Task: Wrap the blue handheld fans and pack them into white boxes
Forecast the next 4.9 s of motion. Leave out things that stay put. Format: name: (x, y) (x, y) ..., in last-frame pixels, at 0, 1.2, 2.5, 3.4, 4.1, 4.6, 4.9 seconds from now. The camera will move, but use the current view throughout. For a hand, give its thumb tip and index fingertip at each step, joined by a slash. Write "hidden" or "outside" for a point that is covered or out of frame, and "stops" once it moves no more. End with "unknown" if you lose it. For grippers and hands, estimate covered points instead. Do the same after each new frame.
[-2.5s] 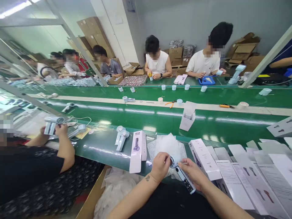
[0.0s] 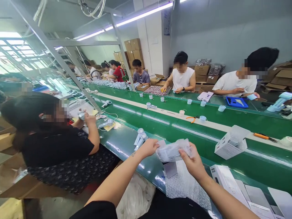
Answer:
light blue handheld fan: (173, 151) (184, 153) hidden hidden hidden hidden hidden
light blue handheld fan: (141, 141) (141, 141) (144, 143) (212, 203) outside (216, 215) outside
white product box: (171, 167) (182, 151) (199, 129) stops
bubble wrap bag: (173, 151) (183, 152) hidden hidden hidden hidden hidden
bubble wrap bag: hidden (183, 177) (136, 166) (201, 168) (212, 176) (218, 183) (233, 205)
left hand: (157, 146)/(157, 149) (179, 136)/(178, 142) (132, 172)/(133, 179) (189, 171)/(188, 174) (207, 188)/(208, 190) (198, 191)/(200, 192) (206, 209)/(211, 211)
right hand: (182, 150)/(184, 143) (183, 165)/(182, 136) (142, 137)/(145, 137) (209, 194)/(201, 186) (217, 198)/(215, 196) (215, 195)/(212, 201) outside

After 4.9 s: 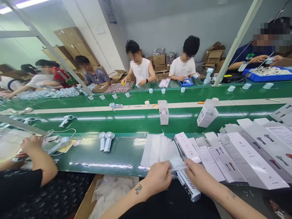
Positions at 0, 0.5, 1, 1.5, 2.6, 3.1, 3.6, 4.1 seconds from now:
light blue handheld fan: (185, 179) (183, 155) (154, 138) (176, 132) hidden hidden hidden hidden
light blue handheld fan: (109, 141) (109, 141) (109, 141) (109, 141) (109, 141) (109, 141) (109, 142) (168, 139)
white product box: (187, 148) (187, 148) (184, 149) (180, 146) (177, 143) (161, 127) (150, 116) (151, 114)
bubble wrap bag: (173, 158) (185, 155) (158, 133) (179, 129) (182, 139) hidden hidden hidden
left hand: (165, 171)/(169, 170) (179, 153)/(177, 146) (152, 138)/(148, 137) (166, 137)/(165, 135) (180, 149)/(181, 147) (122, 138)/(122, 137) (111, 145)/(110, 150) (152, 170)/(151, 157)
right hand: (186, 168)/(186, 170) (190, 151)/(187, 151) (192, 169)/(185, 166) (181, 131)/(178, 129) (179, 151)/(179, 137) unknown

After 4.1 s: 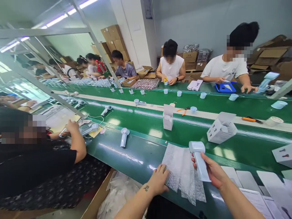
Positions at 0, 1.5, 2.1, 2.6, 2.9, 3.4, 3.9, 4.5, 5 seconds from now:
light blue handheld fan: (199, 160) (212, 206) (234, 199) (228, 194) (224, 152) (264, 196) (253, 194) hidden hidden
white product box: hidden hidden (276, 206) (266, 218) (242, 188) (245, 193) (251, 198) (229, 172) (190, 134)
bubble wrap bag: (173, 165) (187, 166) (219, 190) (216, 186) (213, 147) (244, 183) (236, 183) (215, 168) (188, 135)
left hand: (173, 191)/(172, 173) (202, 189)/(202, 193) (236, 216)/(229, 182) (224, 186)/(213, 182) (219, 159)/(209, 151) (248, 195)/(250, 193) (247, 180)/(255, 182) (238, 197)/(229, 178) (149, 158)/(150, 157)
right hand: (198, 153)/(194, 154) (204, 184)/(205, 190) (241, 205)/outside (245, 172)/(247, 173) (242, 167)/(241, 169) (244, 182)/(244, 184) (236, 192)/(228, 166) (219, 184)/(222, 164) (189, 143)/(191, 129)

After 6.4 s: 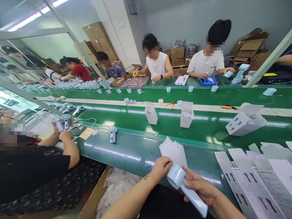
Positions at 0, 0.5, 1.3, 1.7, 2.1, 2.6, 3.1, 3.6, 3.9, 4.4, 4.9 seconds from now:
light blue handheld fan: (186, 189) (201, 190) (206, 184) (214, 188) (207, 133) (226, 156) (217, 159) hidden hidden hidden hidden
light blue handheld fan: (113, 134) (113, 134) (113, 134) (113, 134) (113, 134) (113, 134) (113, 134) (113, 134) (109, 136) (139, 138) (201, 167)
white product box: hidden hidden hidden (273, 178) (213, 158) (195, 157) (196, 152) (159, 119) (144, 116) (148, 113) (148, 113)
bubble wrap bag: (172, 152) (182, 154) (201, 181) (210, 187) (205, 132) (225, 153) (212, 157) (153, 119) hidden hidden hidden
bubble wrap bag: hidden hidden hidden (172, 160) (172, 160) (172, 160) (172, 160) (172, 160) (170, 158) (168, 156) (166, 154)
left hand: (169, 164)/(171, 166) (181, 171)/(181, 173) (194, 172)/(193, 164) (200, 183)/(201, 180) (189, 131)/(187, 126) (216, 152)/(217, 149) (217, 183)/(211, 166) (129, 149)/(130, 151) (111, 141)/(106, 144) (141, 146)/(142, 149) (166, 168)/(169, 164)
right hand: (187, 181)/(179, 168) (194, 175)/(193, 172) (212, 178)/(215, 187) (253, 164)/(275, 148) (234, 162)/(238, 143) (206, 164)/(210, 149) (209, 168)/(217, 153) (153, 126)/(155, 114) (136, 118)/(140, 109) (139, 133)/(140, 135) (203, 158)/(195, 161)

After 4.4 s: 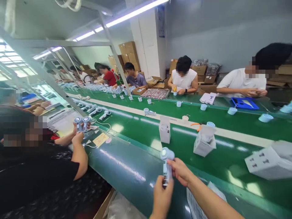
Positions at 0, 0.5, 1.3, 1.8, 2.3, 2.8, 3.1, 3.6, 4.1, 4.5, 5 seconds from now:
light blue handheld fan: (167, 165) outside hidden outside outside outside outside hidden outside outside outside
bubble wrap bag: (210, 210) (205, 205) outside outside outside outside outside hidden outside outside outside
left hand: (169, 179)/(167, 182) outside outside outside outside outside outside unknown
right hand: (168, 159)/(168, 162) outside unknown

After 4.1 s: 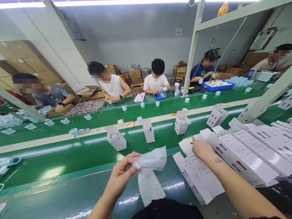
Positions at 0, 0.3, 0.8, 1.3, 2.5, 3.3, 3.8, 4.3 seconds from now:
light blue handheld fan: (150, 161) (155, 146) (160, 154) (163, 161) hidden hidden hidden hidden
white product box: hidden (161, 162) (168, 163) (162, 158) outside stops
bubble wrap bag: (151, 160) (156, 145) (171, 163) (165, 161) hidden hidden hidden hidden
left hand: (137, 165)/(136, 165) (141, 155)/(139, 154) (166, 170)/(170, 163) (160, 183)/(162, 180) outside outside outside outside

